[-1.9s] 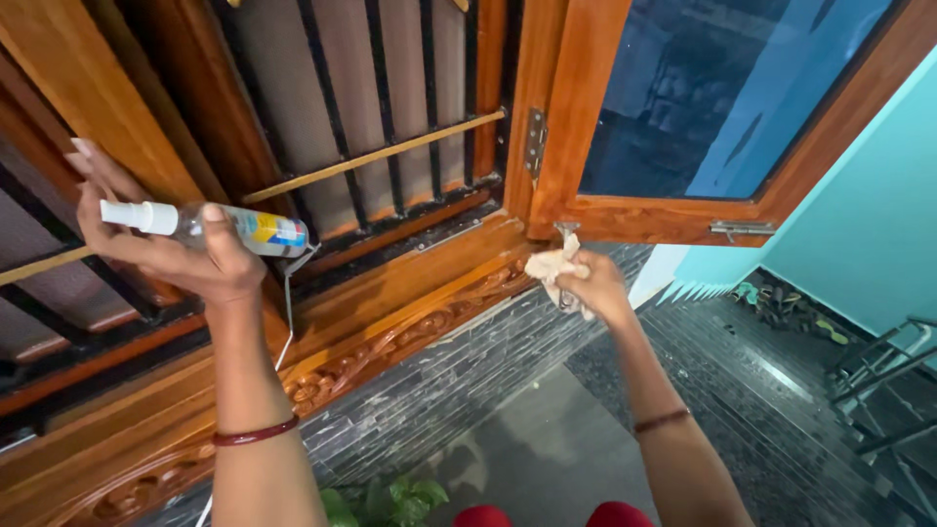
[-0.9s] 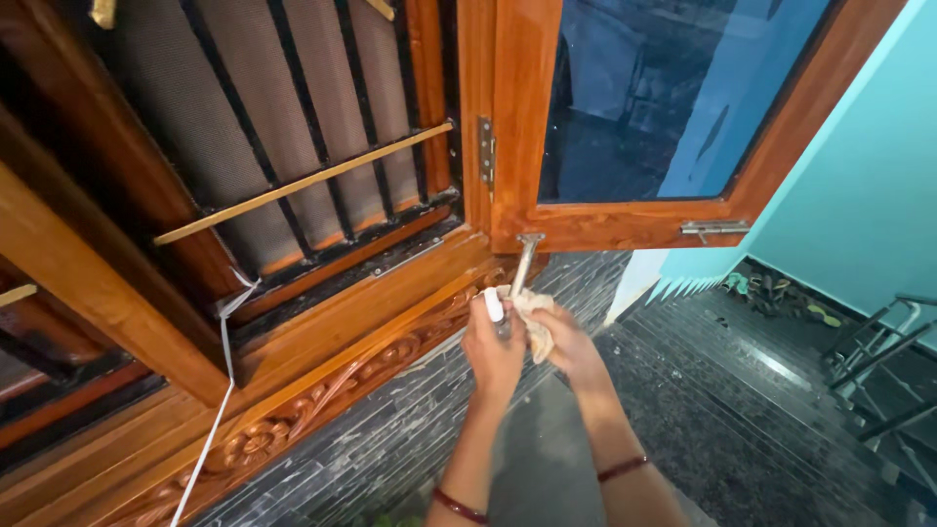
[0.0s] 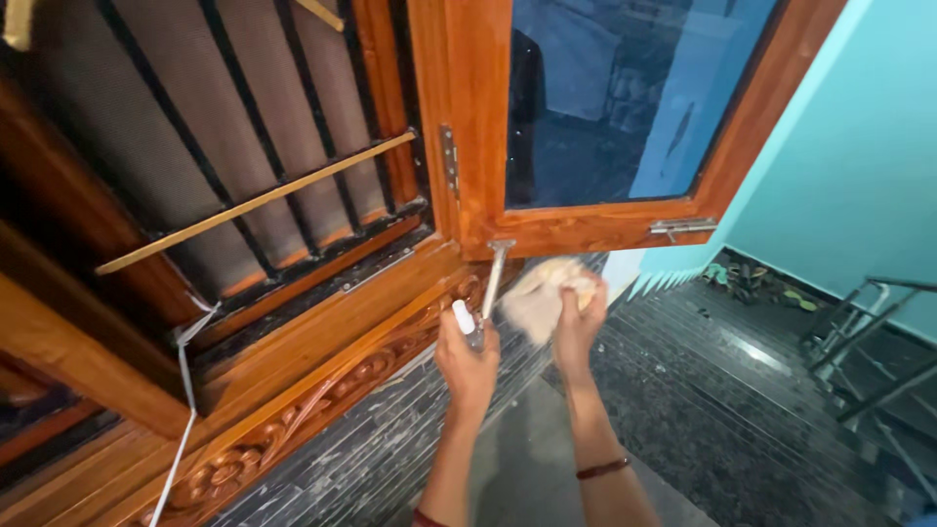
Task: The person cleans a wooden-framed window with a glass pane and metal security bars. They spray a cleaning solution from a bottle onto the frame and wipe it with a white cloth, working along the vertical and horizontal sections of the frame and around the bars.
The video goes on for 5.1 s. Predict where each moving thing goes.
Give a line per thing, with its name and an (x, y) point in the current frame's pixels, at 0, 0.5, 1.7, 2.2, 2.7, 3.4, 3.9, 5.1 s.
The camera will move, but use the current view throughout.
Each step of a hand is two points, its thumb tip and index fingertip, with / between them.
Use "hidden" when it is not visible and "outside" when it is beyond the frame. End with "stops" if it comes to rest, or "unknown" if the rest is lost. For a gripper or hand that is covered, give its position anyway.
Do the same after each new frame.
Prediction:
small clear spray bottle: (468, 326) (473, 327) (460, 328) (460, 318) (469, 313) (473, 322) (479, 330) outside
white cloth: (548, 293) (624, 230) (657, 235) (662, 109) (500, 26) outside (711, 169) (187, 288)
metal window stay arm: (493, 283) (493, 282) (484, 276) (481, 256) (482, 257) (488, 265) (490, 267) (0, 158)
left hand: (487, 323)/(466, 316) (488, 322)/(470, 322) (478, 312)/(458, 312) (477, 302)/(459, 301) (486, 305)/(468, 297) (484, 315)/(468, 311) (489, 319)/(477, 316) outside
right hand: (552, 293)/(558, 276) (597, 267)/(594, 253) (648, 239)/(660, 227) (684, 108)/(697, 85) (466, 73)/(458, 22) outside (669, 194)/(687, 163) (212, 263)/(218, 240)

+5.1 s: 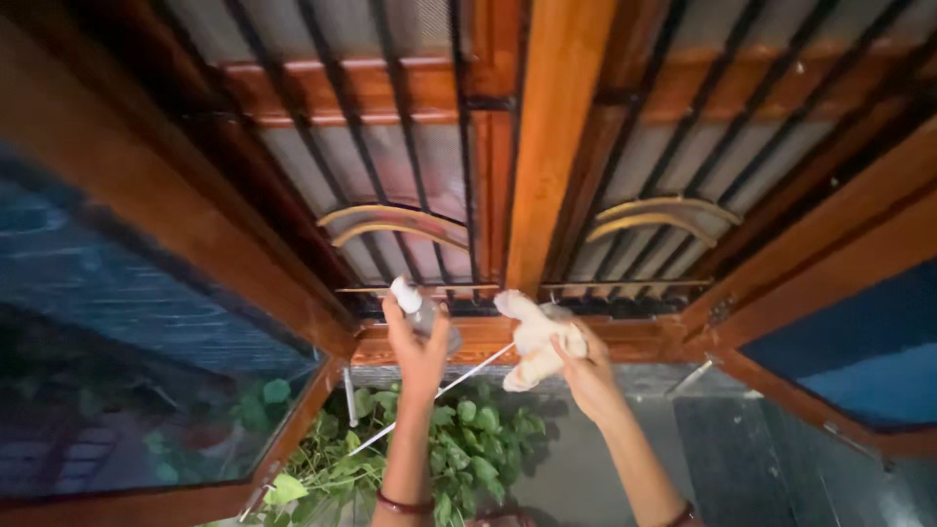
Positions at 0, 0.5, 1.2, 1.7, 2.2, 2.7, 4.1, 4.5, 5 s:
small clear spray bottle: (420, 310) (311, 384) (344, 378) (336, 370) (418, 218) (432, 218) (441, 214) (441, 217) (451, 217)
white cloth: (539, 341) (401, 170) (374, 313) (299, 304) (332, 292) (360, 199) (305, 211) (224, 279) (220, 224)
left hand: (444, 310)/(413, 287) (329, 366)/(316, 358) (347, 366)/(352, 340) (322, 341)/(306, 311) (311, 276)/(273, 261) (371, 207)/(342, 186) (333, 217)/(292, 202) (244, 269)/(216, 269) (238, 235)/(187, 225)
right hand: (556, 338)/(556, 318) (387, 187)/(373, 160) (365, 309)/(366, 292) (337, 395)/(330, 326) (405, 240)/(418, 195) (414, 226)/(439, 201) (417, 223)/(450, 201) (417, 225)/(453, 203) (428, 226)/(463, 205)

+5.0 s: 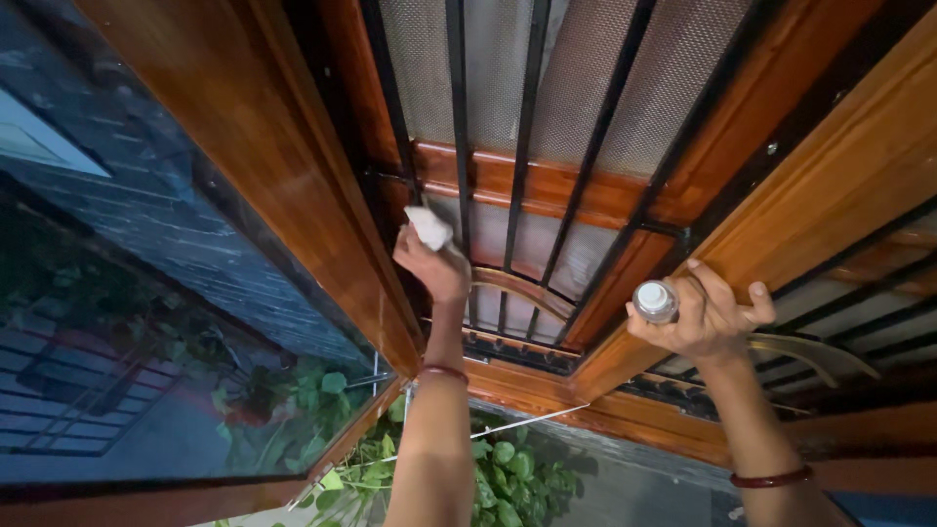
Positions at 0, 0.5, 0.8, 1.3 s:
white cloth: (432, 231) (413, 274) (426, 239) (425, 268)
left hand: (439, 244)/(411, 225) (426, 271)/(418, 251) (414, 245)/(405, 217) (426, 273)/(427, 258)

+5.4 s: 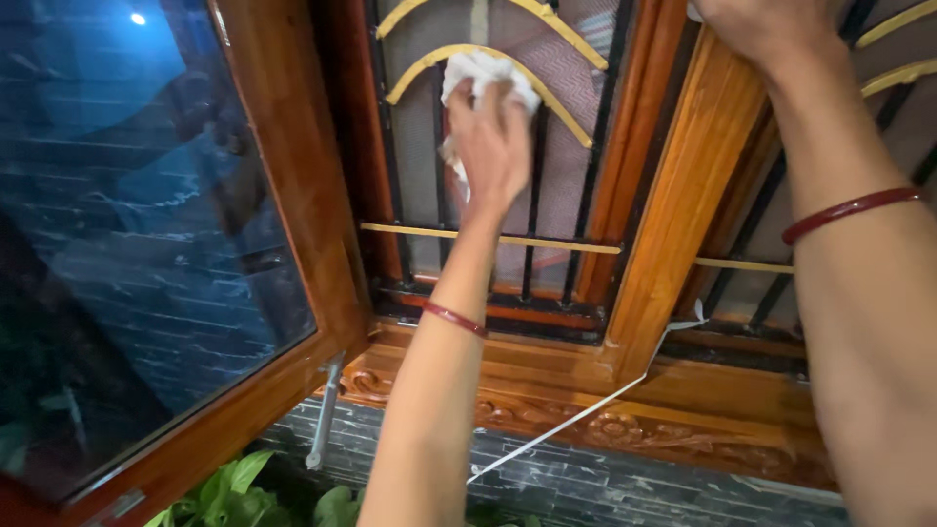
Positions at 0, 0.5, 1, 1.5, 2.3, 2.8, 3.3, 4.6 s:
small clear spray bottle: hidden hidden hidden (710, 4) (668, 159) (731, 145) (722, 151) (711, 158)
white cloth: (483, 85) (481, 186) (555, 114) (550, 169) (594, 159) (588, 196) (477, 226) (472, 125)
left hand: (511, 104)/(498, 83) (485, 195)/(478, 178) (557, 121)/(541, 119) (549, 191)/(542, 185) (631, 175)/(602, 159) (594, 205)/(585, 201) (513, 204)/(513, 163) (504, 114)/(511, 47)

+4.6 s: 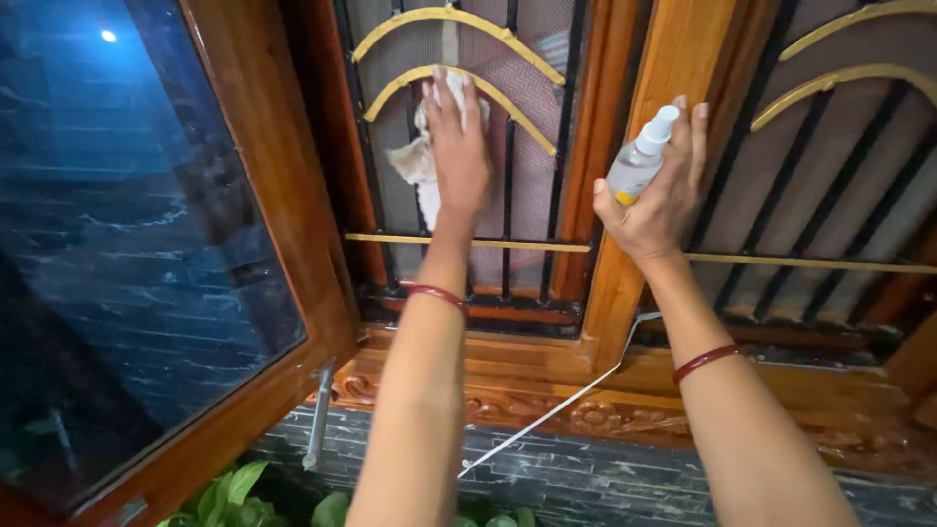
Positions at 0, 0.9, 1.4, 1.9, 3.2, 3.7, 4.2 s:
small clear spray bottle: (638, 161) (633, 169) (628, 166) (632, 168) (628, 179) (632, 180) (646, 179)
white cloth: (435, 139) (365, 140) (393, 164) (374, 212) (516, 299) (439, 289) (497, 273)
left hand: (464, 129)/(466, 70) (393, 124)/(362, 87) (415, 194)/(427, 162) (360, 230)/(336, 190) (510, 346)/(527, 326) (430, 332)/(443, 304) (513, 276)/(493, 260)
right hand: (596, 175)/(674, 116) (590, 184)/(668, 122) (587, 189)/(670, 123) (587, 188)/(667, 126) (591, 203)/(670, 137) (596, 202)/(674, 140) (606, 199)/(691, 135)

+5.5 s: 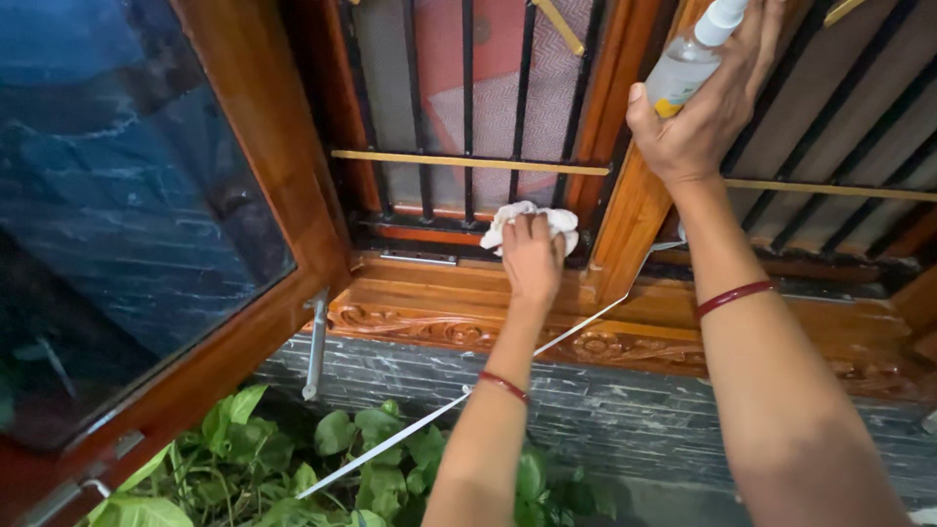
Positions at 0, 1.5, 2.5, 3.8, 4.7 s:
small clear spray bottle: (687, 66) (651, 76) (592, 204) stops
white cloth: (530, 224) (486, 208) (400, 182) hidden (333, 143)
left hand: (557, 234)/(543, 213) (479, 206)/(461, 198) (382, 185)/(355, 168) unknown
right hand: (638, 87)/(723, 19) (610, 105)/(702, 28) (573, 211)/(613, 186) (573, 212)/(614, 192) (575, 216)/(612, 196)

